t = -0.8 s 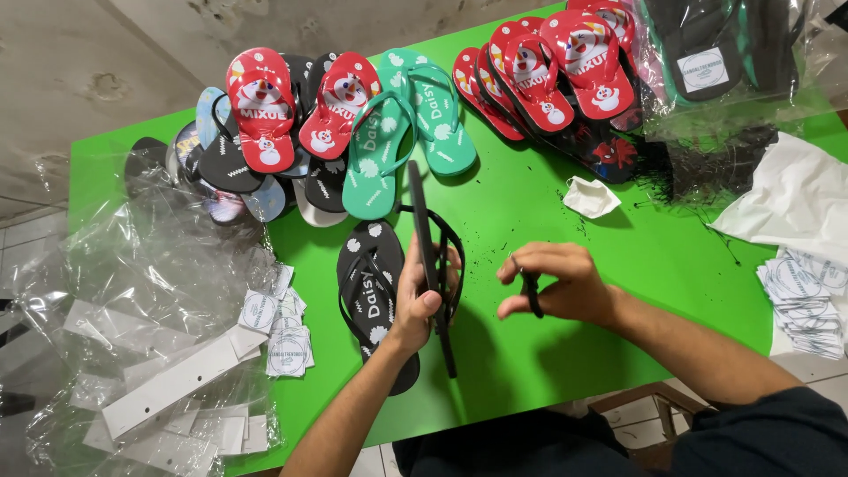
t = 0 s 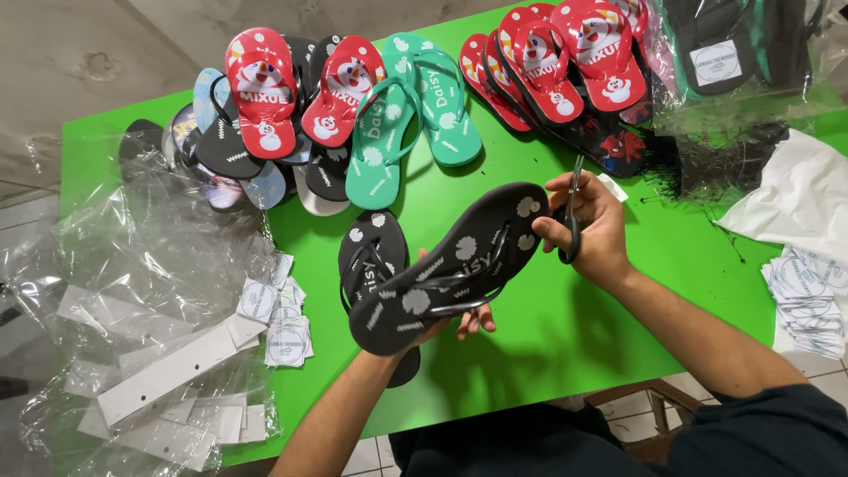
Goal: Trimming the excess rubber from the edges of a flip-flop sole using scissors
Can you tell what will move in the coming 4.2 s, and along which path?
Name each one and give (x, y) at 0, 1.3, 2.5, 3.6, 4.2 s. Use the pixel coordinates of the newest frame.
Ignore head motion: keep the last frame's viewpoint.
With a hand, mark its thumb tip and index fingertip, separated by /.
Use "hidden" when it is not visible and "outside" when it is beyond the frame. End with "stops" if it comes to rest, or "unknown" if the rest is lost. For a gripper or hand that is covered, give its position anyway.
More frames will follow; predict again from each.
black Daisy flip-flop: (450, 269) (399, 242) (405, 240) (414, 240) (399, 251)
black-handled scissors: (572, 212) (533, 241) (532, 240) (517, 232) (528, 240)
left hand: (424, 260)/(492, 291) (454, 277)/(460, 274) (453, 271)/(459, 252) (476, 289)/(460, 254) (464, 290)/(449, 258)
right hand: (534, 222)/(551, 189) (509, 261)/(510, 226) (514, 255)/(538, 251) (516, 252)/(510, 210) (525, 266)/(511, 220)

